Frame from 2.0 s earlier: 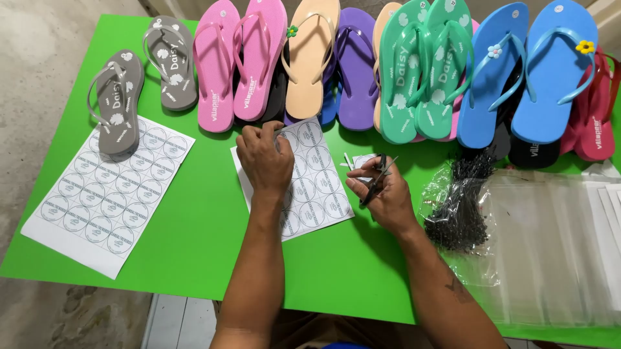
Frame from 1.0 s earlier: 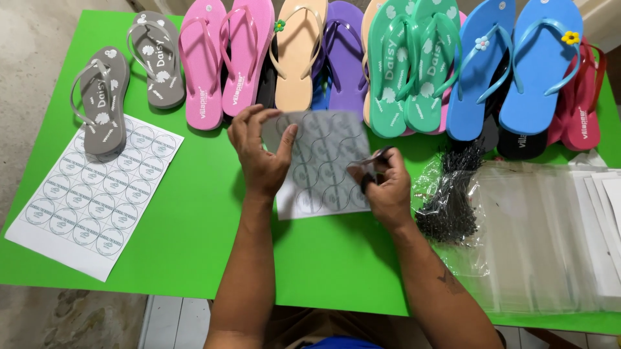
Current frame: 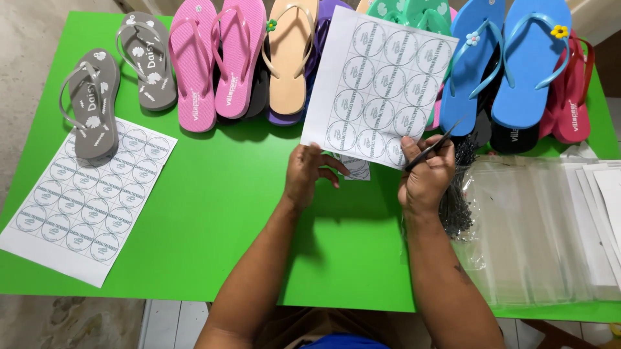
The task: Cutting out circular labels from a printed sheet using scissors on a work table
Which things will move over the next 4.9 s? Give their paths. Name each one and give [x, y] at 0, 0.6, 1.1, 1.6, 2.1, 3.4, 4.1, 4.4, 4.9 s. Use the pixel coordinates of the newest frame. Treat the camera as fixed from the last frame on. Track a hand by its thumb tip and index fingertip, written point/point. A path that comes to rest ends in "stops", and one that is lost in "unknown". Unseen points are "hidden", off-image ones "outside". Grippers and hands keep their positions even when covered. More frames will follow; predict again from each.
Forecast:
white sheet of printed circular labels: [378, 89] [286, 81] [305, 91] [313, 95] [313, 96] [309, 96] stops
black-handled scissors: [429, 149] [353, 180] [351, 188] [355, 186] [354, 185] [353, 183] stops
left hand: [317, 142]/[334, 144] [320, 142]/[320, 143] [334, 144]/[315, 127] [340, 150]/[334, 140] [341, 147]/[335, 138] [339, 142]/[330, 131] [337, 141]/[328, 132] stops
right hand: [407, 137]/[429, 141] [345, 181]/[339, 196] [340, 191]/[345, 212] [341, 185]/[344, 208] [340, 184]/[344, 209] [336, 185]/[345, 212] stops

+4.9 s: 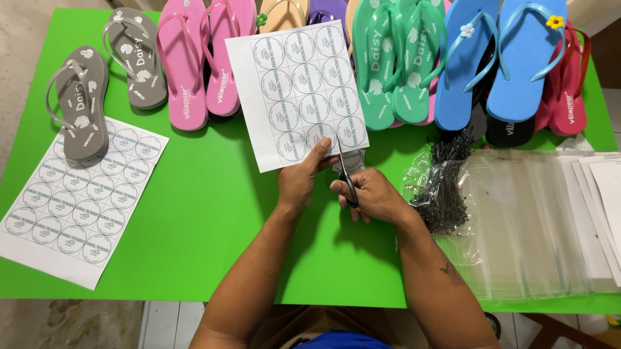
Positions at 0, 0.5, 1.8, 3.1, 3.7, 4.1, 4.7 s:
white sheet of printed circular labels: [298, 94] [299, 94] [301, 94] [311, 96] stops
left hand: [329, 139]/[322, 132] [330, 139]/[322, 130] [334, 142]/[324, 132] [341, 142]/[337, 141] [340, 145]/[336, 142] stops

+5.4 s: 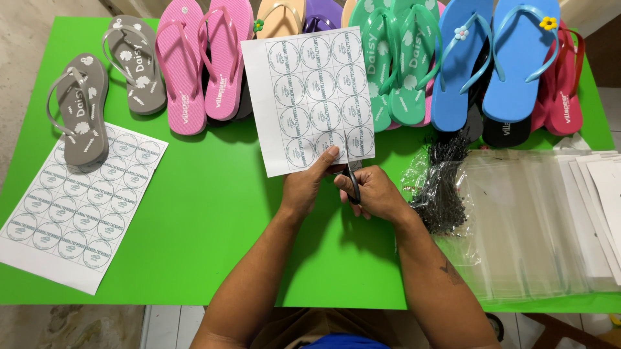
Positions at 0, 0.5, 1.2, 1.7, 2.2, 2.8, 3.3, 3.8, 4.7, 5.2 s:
white sheet of printed circular labels: [310, 100] [309, 101] [310, 101] [311, 100] [310, 101] [311, 100] [311, 100] [317, 101] [327, 103] [328, 103]
left hand: [339, 145]/[335, 142] [342, 146]/[335, 141] [342, 148]/[333, 140] [341, 147]/[332, 140] [341, 148]/[332, 142] [342, 147]/[334, 144] [341, 143]/[332, 138] [344, 146]/[333, 137] [355, 139]/[340, 137] [357, 136]/[341, 135]
right hand: [333, 176]/[344, 200] [333, 176]/[343, 201] [334, 175]/[343, 200] [333, 175]/[344, 200] [333, 174]/[344, 200] [333, 175]/[345, 201] [333, 175]/[345, 201] [335, 172]/[343, 200] [342, 166]/[347, 193] [341, 166]/[347, 194]

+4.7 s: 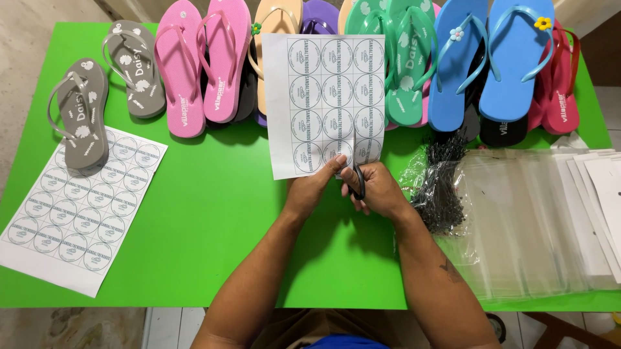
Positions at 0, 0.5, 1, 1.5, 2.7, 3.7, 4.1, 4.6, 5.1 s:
white sheet of printed circular labels: [325, 105] [325, 105] [325, 106] [326, 107] [303, 121] [306, 122] stops
black-handled scissors: [356, 169] [356, 169] [356, 169] [352, 169] [345, 177] stops
left hand: [353, 140]/[338, 138] [355, 137]/[339, 136] [352, 139]/[339, 138] [281, 135]/[281, 120] [294, 136]/[280, 141] [297, 137]/[283, 140] [297, 138]/[283, 142] [301, 138]/[287, 137] [302, 144]/[288, 141]
right hand: [340, 167]/[346, 194] [340, 167]/[346, 195] [337, 169]/[344, 195] [335, 177]/[347, 195] [329, 184]/[340, 206] stops

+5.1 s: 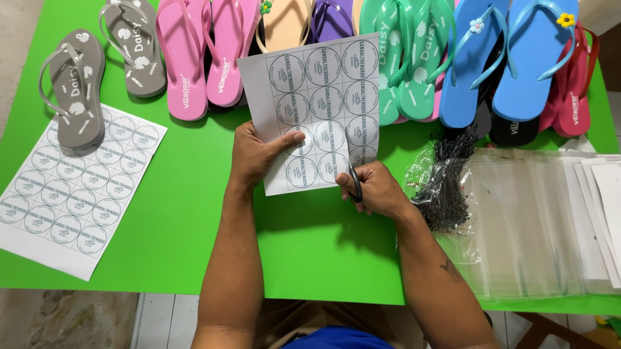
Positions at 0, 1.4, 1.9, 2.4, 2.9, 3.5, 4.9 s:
white sheet of printed circular labels: [314, 114] [314, 114] [319, 120] [320, 122] [320, 121] [318, 121] [321, 129]

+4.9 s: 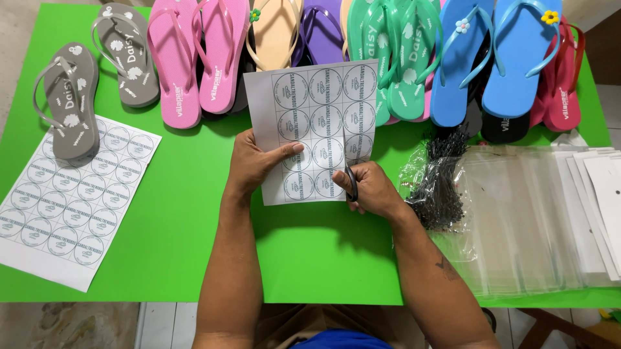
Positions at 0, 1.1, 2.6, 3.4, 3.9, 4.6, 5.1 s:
white sheet of printed circular labels: [312, 133] [312, 132] [316, 140] [316, 140] [316, 140] [309, 143] [308, 151]

